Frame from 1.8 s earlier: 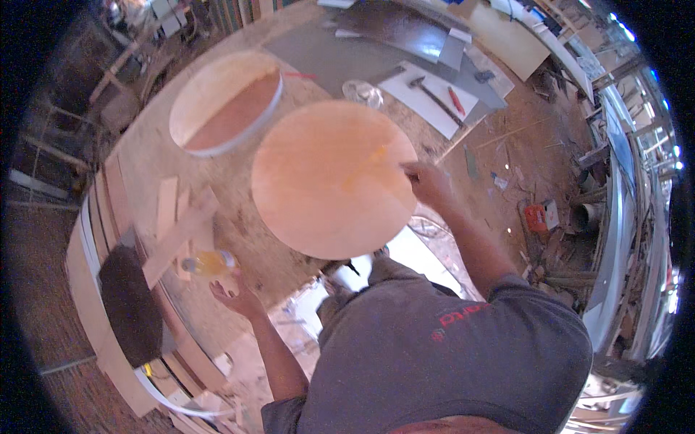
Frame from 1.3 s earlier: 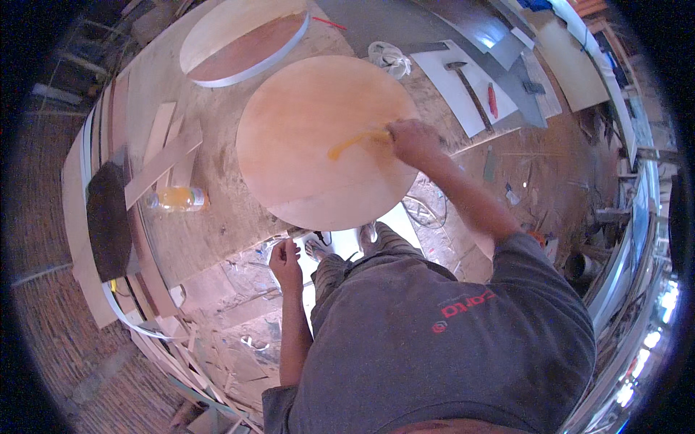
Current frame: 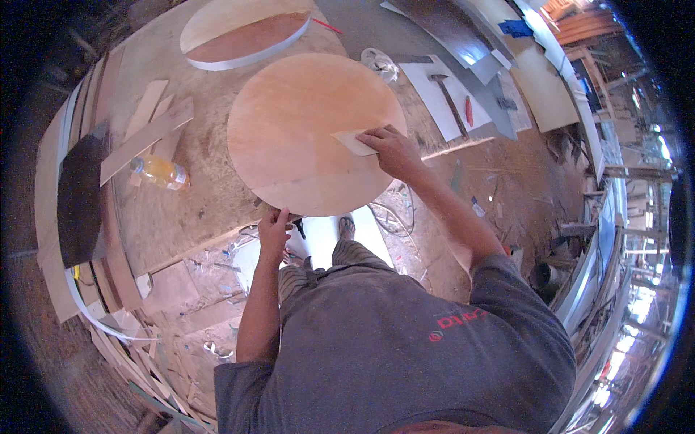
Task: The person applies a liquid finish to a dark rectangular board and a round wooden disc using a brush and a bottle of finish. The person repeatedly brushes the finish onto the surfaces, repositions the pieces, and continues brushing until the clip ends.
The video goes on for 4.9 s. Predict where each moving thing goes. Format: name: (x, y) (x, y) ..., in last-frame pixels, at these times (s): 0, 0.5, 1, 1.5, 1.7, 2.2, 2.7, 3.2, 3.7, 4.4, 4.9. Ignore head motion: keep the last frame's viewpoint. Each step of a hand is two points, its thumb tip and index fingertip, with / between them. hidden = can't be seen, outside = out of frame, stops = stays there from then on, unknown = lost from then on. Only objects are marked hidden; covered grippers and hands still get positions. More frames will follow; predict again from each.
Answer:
flat pale spreader card: (354, 142) (343, 154) (372, 136) (416, 127) (386, 122) (409, 187) (371, 120) (328, 148) (325, 168) (308, 107) (292, 156)
left hand: (286, 208)/(288, 214) (276, 213)/(281, 220) (275, 213)/(277, 219) (274, 215)/(275, 222) (273, 215)/(273, 223) (272, 216)/(272, 223) (278, 214)/(274, 219) (282, 236)/(279, 239) (274, 330)/(271, 337) (255, 313)/(255, 313) (256, 318)/(256, 320)
right hand: (377, 150)/(362, 140) (371, 153)/(360, 152) (395, 133)/(383, 132) (431, 124)/(418, 129) (406, 118)/(392, 120) (422, 168)/(413, 173) (389, 125)/(382, 121) (351, 155)/(337, 148) (348, 173)/(346, 172) (326, 117)/(321, 112) (305, 164)/(294, 157)

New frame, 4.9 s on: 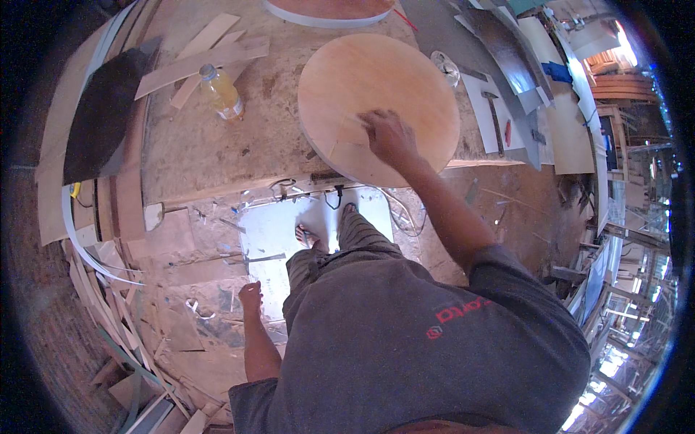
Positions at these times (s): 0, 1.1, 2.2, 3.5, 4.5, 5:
flat pale spreader card: (359, 122) (370, 86) (288, 91) (330, 96) (318, 164) (393, 107)
left hand: (259, 281)/(257, 284) (248, 265)/(246, 267) (211, 250)/(209, 250) (202, 247)/(201, 250) (226, 259)/(225, 261) (254, 278)/(252, 283)
right hand: (371, 133)/(361, 123) (369, 105)/(371, 102) (301, 104)/(300, 99) (343, 109)/(343, 107) (337, 174)/(334, 168) (403, 123)/(401, 118)

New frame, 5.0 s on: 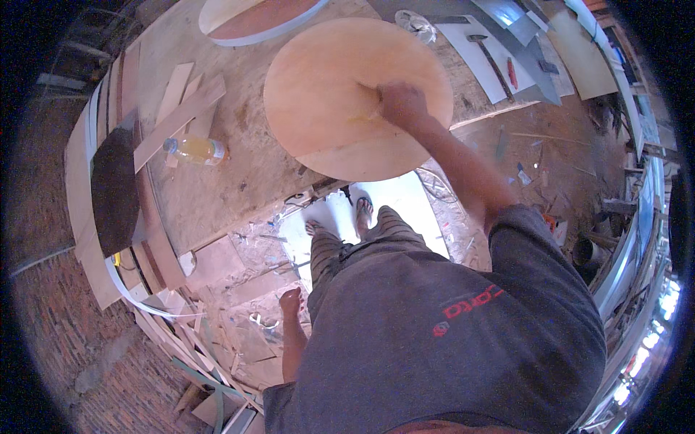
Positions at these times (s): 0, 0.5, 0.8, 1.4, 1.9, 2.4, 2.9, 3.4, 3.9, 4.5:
flat pale spreader card: (368, 90) (384, 136) (387, 107) (406, 111) (416, 157) (416, 85) (464, 80) (426, 59) (426, 71) (394, 39)
left hand: (298, 287)/(298, 291) (294, 280)/(294, 281) (288, 287)/(287, 288) (300, 280)/(299, 281) (350, 289)/(348, 291) (351, 281)/(349, 284) (364, 289)/(362, 293) (354, 279)/(351, 284) (366, 289)/(363, 293) (363, 283)/(361, 288)
right hand: (384, 103)/(382, 98) (406, 139)/(398, 132) (408, 120)/(403, 115) (427, 112)/(421, 108) (432, 161)/(426, 160) (430, 87)/(414, 86) (473, 76)/(461, 81) (441, 56)/(426, 53) (443, 60)/(432, 61) (417, 45)/(406, 41)

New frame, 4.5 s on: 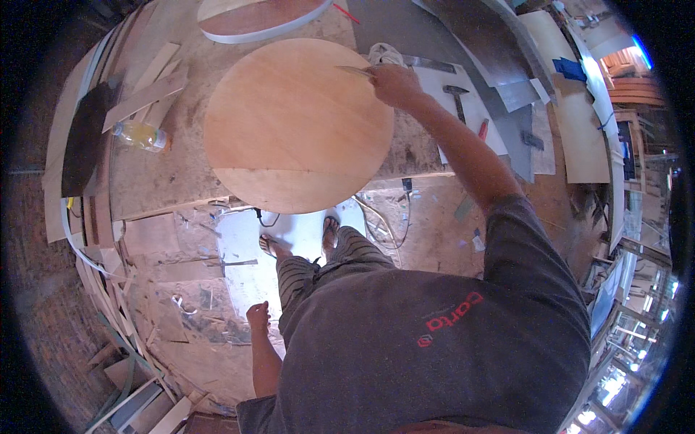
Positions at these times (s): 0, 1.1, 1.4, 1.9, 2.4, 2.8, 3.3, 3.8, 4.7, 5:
flat pale spreader card: (354, 72) (363, 195) (389, 159) (388, 133) (341, 112) (258, 141) (273, 112) (313, 122) (140, 123) (131, 134)
left hand: (266, 302)/(265, 305) (238, 308)/(240, 311) (228, 305)/(230, 309) (229, 309)/(230, 313) (220, 302)/(222, 305) (231, 309)/(232, 313) (226, 287)/(227, 290) (211, 281)/(212, 283) (183, 270)/(186, 272) (167, 255)/(170, 254)
right hand: (376, 83)/(368, 76) (383, 189)/(371, 187) (390, 171)/(388, 159) (385, 153)/(386, 146) (332, 131)/(335, 124) (274, 143)/(271, 137) (280, 117)/(282, 114) (316, 136)/(315, 130) (150, 139)/(126, 130) (143, 146)/(122, 124)

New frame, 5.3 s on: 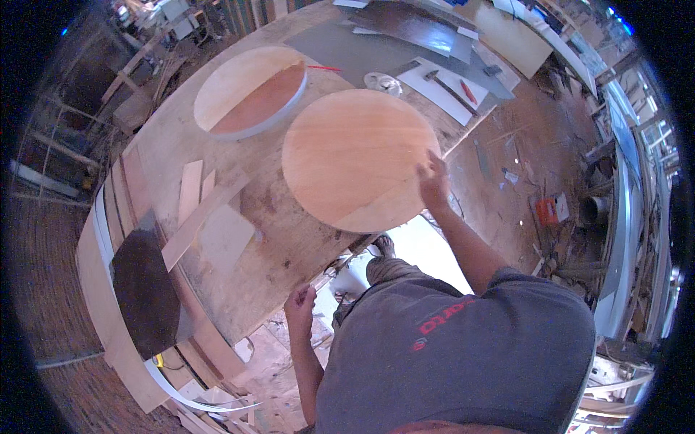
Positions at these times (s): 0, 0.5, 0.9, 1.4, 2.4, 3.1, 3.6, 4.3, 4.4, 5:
plain round wooden disc: (362, 161) (358, 159) (359, 154) (361, 149) (197, 334) outside (140, 412) (131, 393) (134, 394) (136, 387)
left hand: (311, 290)/(310, 288) (309, 234)/(318, 237) (315, 228)/(323, 217) (327, 205)/(330, 193) outside/(240, 426) outside outside/(171, 433) (163, 426)/(162, 413) (163, 428)/(162, 415) outside
right hand: (414, 167)/(426, 154) (436, 173)/(422, 187) (443, 154)/(421, 163) (446, 145)/(425, 150) (353, 236)/(308, 239) (182, 389)/(187, 391) (145, 379)/(151, 380) (146, 376)/(151, 369) (148, 380)/(153, 373) (203, 310)/(209, 307)

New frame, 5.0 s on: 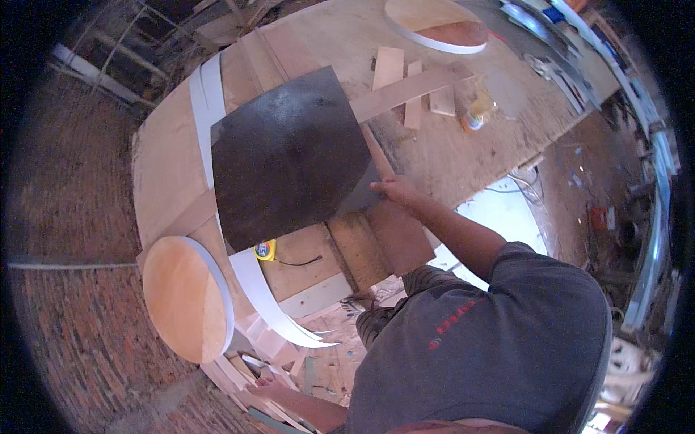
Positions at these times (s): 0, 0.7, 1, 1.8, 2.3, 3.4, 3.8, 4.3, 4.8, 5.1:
dark rectangular laminate sheet: (291, 158) (333, 16) (495, 56) (578, 154) (522, 122) (487, 123) (498, 117) stops
left hand: (247, 384)/(253, 381) (276, 260)/(308, 219) (226, 211)/(291, 148) (552, 192)/(547, 174) (512, 181)/(498, 162) (497, 182)/(487, 188) (514, 149)/(511, 155) (448, 58)/(436, 66) (413, 46)/(401, 58) (413, 37)/(398, 48)
right hand: (376, 186)/(378, 187) (556, 76)/(543, 28) (654, 202)/(651, 162) (627, 207)/(624, 196) (584, 147)/(582, 144) (560, 142)/(557, 137) (553, 104)/(550, 102) (474, 35)/(474, 39) (453, 12)/(450, 21) (454, 15)/(453, 23)

